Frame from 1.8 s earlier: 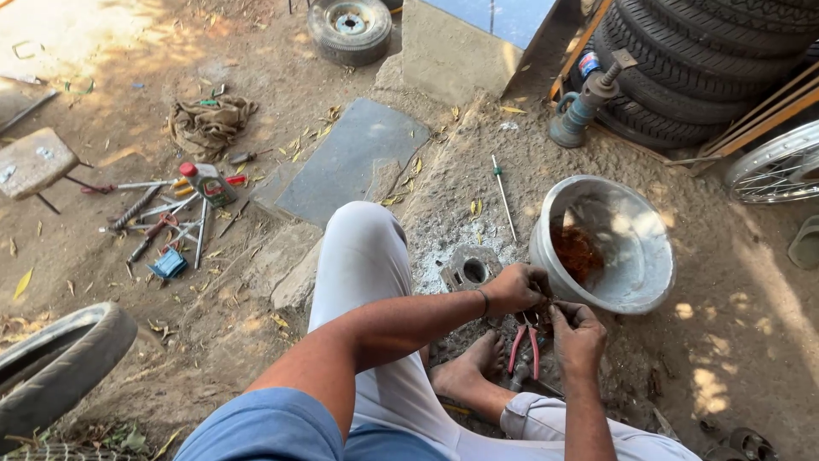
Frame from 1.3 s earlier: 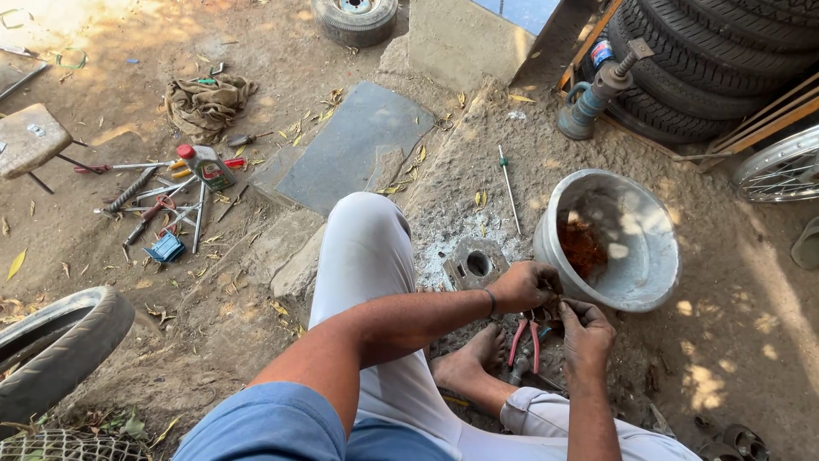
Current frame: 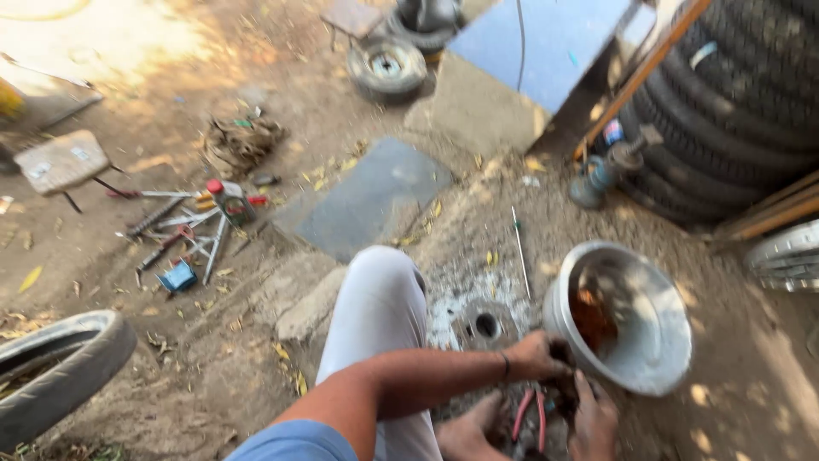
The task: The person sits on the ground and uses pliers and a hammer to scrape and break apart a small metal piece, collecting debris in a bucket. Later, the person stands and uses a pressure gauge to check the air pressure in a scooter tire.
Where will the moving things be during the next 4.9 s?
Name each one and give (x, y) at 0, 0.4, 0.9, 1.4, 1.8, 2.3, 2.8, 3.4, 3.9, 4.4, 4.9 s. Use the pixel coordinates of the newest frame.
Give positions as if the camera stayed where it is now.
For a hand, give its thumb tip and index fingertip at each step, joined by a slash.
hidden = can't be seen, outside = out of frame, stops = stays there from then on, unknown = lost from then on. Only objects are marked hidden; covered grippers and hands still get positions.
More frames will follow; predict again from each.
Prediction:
small dark metal piece: (561, 357) (561, 359) (561, 360) (560, 362) (557, 360) (560, 357) (560, 355) (560, 341) (553, 320) (536, 308) (541, 337)
bit of copper wire: hidden hidden hidden hidden hidden (575, 374) (576, 369) (583, 369) (574, 351) (594, 349) (640, 346)
left hand: (577, 373)/(578, 356) (578, 369)/(578, 359) (573, 375)/(575, 362) (578, 373)/(570, 360) (576, 369)/(568, 361) (572, 372)/(564, 358) (573, 376)/(560, 365) (571, 361)/(562, 356) (565, 337)/(558, 335) (560, 320)/(549, 314) (552, 347)/(546, 344)
right hand: (579, 376)/(569, 374) (583, 377)/(572, 375) (580, 375)/(571, 375) (583, 375)/(579, 370) (577, 378)/(573, 374) (585, 377)/(583, 377) (589, 378)/(588, 377) (593, 376)/(593, 372) (577, 356)/(581, 348) (598, 361)/(606, 354) (638, 369)/(655, 357)

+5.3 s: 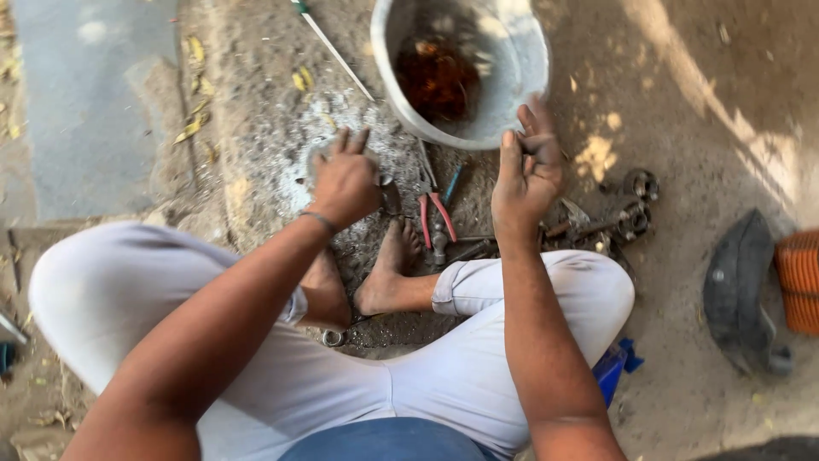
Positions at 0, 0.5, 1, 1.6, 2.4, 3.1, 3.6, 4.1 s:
round metal basin: (461, 61) (466, 63) (444, 61) (452, 35) stops
left hand: (377, 183)/(378, 172) (446, 211)/(454, 186) (349, 247)/(351, 215) (173, 378)/(139, 344) (140, 273)/(145, 259) (32, 312)/(37, 283) outside outside
right hand: (505, 137)/(517, 130) (533, 163)/(566, 140) (429, 191)/(425, 172) (86, 234)/(101, 233) (242, 255)/(246, 246) unknown

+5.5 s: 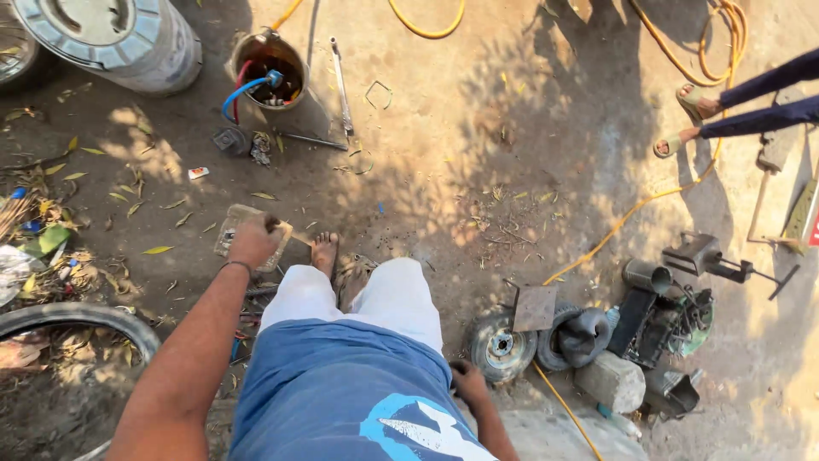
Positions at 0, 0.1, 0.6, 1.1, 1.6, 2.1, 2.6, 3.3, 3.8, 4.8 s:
blue tire pressure gauge: (262, 81) (262, 81) (262, 81) (262, 81) (269, 73) (283, 90) (372, 72) (498, 45) (566, 40) outside
long yellow air hose: (292, 8) (292, 8) (292, 8) outside outside (407, 96) (465, 33) (672, 37) (765, 50) outside
left hand: (286, 230)/(276, 220) (291, 189)/(284, 180) (208, 175)/(200, 179) (254, 75)/(249, 69) (282, 85)/(266, 78) (305, 93)/(289, 90) (366, 77)/(363, 80) (504, 51)/(503, 60) (600, 36)/(595, 42) outside
right hand: (448, 359)/(451, 359) (464, 299)/(466, 300) (358, 49)/(366, 54) (249, 58)/(248, 37) (376, 83)/(382, 77) (440, 232)/(438, 231) (488, 175)/(482, 174) (697, 136)/(694, 130) outside/(805, 155) outside

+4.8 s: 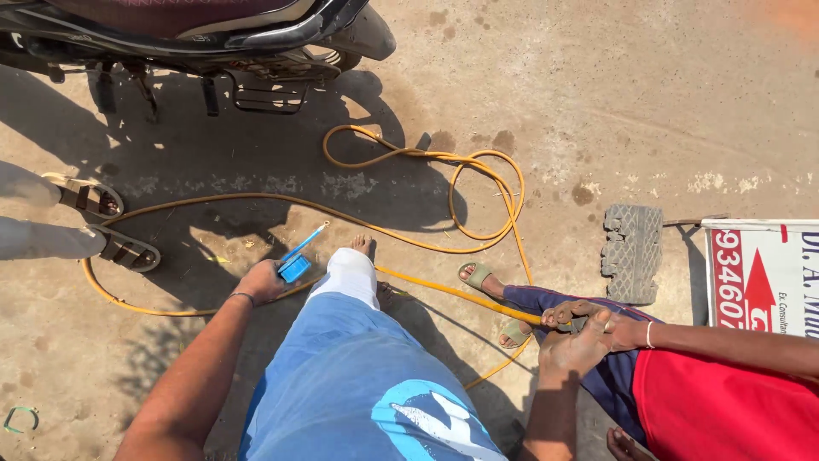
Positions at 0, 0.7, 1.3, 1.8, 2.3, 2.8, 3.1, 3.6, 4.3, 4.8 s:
blue tire pressure gauge: (294, 262) (406, 98) (469, 26) (527, 4) outside outside outside outside outside outside
long yellow air hose: (429, 284) (505, 108) (488, 34) (471, 28) (440, 50) (411, 54) (404, 59) (405, 61) (404, 75) (409, 89)
motorcycle with maroon seat: (179, 36) (179, 36) (179, 36) (179, 36) outside outside outside outside outside outside
left hand: (302, 284)/(288, 275) (409, 112)/(400, 116) (482, 21)/(473, 30) outside outside outside outside outside outside outside
right hand: (602, 314)/(575, 316) (605, 111)/(599, 118) (495, 51)/(495, 56) (523, 29)/(519, 35) outside outside outside outside outside outside

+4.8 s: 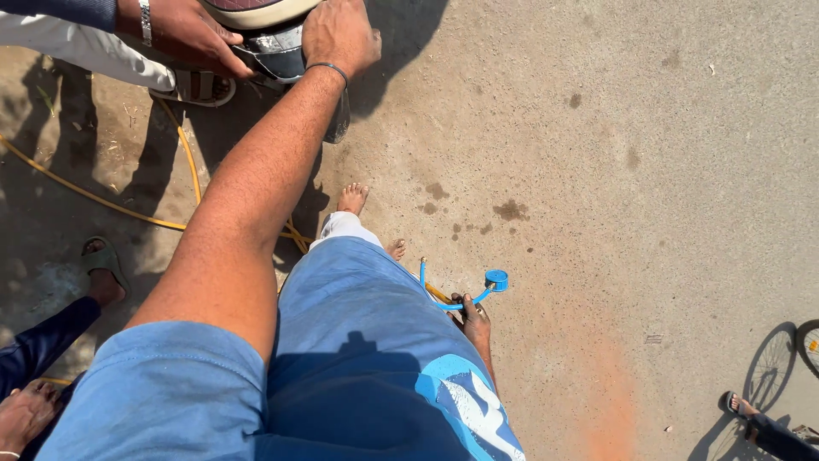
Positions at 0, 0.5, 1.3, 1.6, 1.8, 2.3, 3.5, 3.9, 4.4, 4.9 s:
blue tire pressure gauge: (489, 291) (495, 272) (490, 281) (495, 277) (498, 261) (497, 280) (485, 282) (412, 278) (366, 262) (186, 253)
long yellow air hose: (294, 236) (217, 235) (295, 237) (295, 234) (299, 243) (287, 257) (277, 344) (300, 342) (412, 302) (332, 263)
motorcycle with maroon seat: (269, 15) (283, 16) (261, 34) (251, 3) (264, 9) (157, 3) stops
left hand: (373, 31)/(350, 12) (379, 47)/(359, 27) (360, 52)/(331, 26) (364, 48)/(336, 27) (353, 66)/(332, 18) (352, 221)/(337, 193) (358, 308)/(346, 299) (442, 297)/(445, 289) (380, 277)/(384, 272) (209, 247)/(201, 231)
right hand: (468, 296)/(460, 297) (473, 283)/(466, 285) (469, 291)/(464, 292) (474, 284)/(469, 287) (475, 273)/(470, 276) (483, 294)/(478, 296) (473, 307)/(470, 307) (439, 336)/(437, 325) (604, 321)/(609, 322) (538, 250)/(542, 245)

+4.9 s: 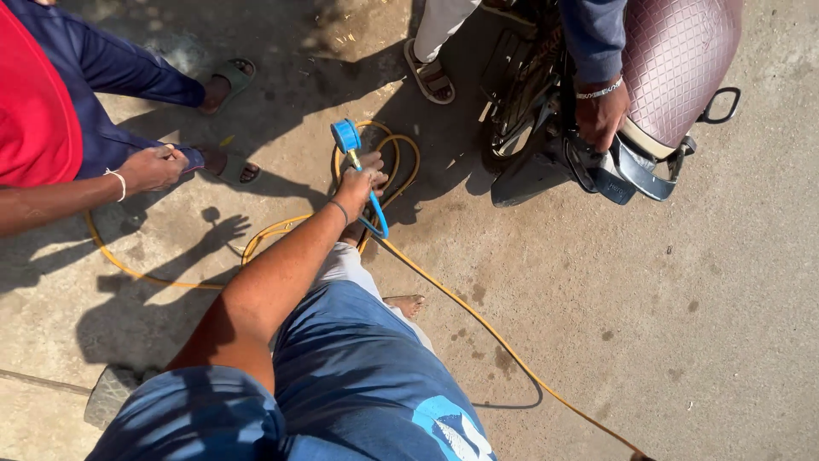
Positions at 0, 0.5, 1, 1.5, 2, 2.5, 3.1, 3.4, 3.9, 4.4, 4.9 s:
blue tire pressure gauge: (354, 158) outside outside (410, 185) (286, 146) (259, 225) (248, 372) (243, 422) (220, 370) (259, 367) (282, 277)
long yellow air hose: (416, 269) (420, 276) (433, 274) (477, 176) (397, 166) (369, 207) (352, 266) (341, 270) (328, 272) (357, 264) (367, 252)
motorcycle with maroon seat: (646, 77) (646, 77) (646, 77) (646, 77) (646, 77) (594, 43) (596, 38) (587, 57) (506, 145) (522, 154) (543, 159)
left hand: (375, 172)/(376, 158) outside (274, 20)/outside (414, 218)/(423, 215) (318, 155)/(321, 161) (295, 219)/(302, 223) (271, 347)/(287, 339) (252, 385)/(263, 383) (243, 346)/(263, 342) (285, 339)/(295, 339) (322, 279)/(324, 290)
right hand: (586, 412)/(591, 412) (466, 363)/(467, 355) (464, 337)/(470, 327) (410, 189)/(423, 174) (592, 182)/(628, 161) (550, 143)/(581, 111) (568, 128)/(586, 110) (564, 137)/(579, 126) (492, 237)/(504, 226) (484, 246)/(496, 233) (475, 260)/(491, 234)

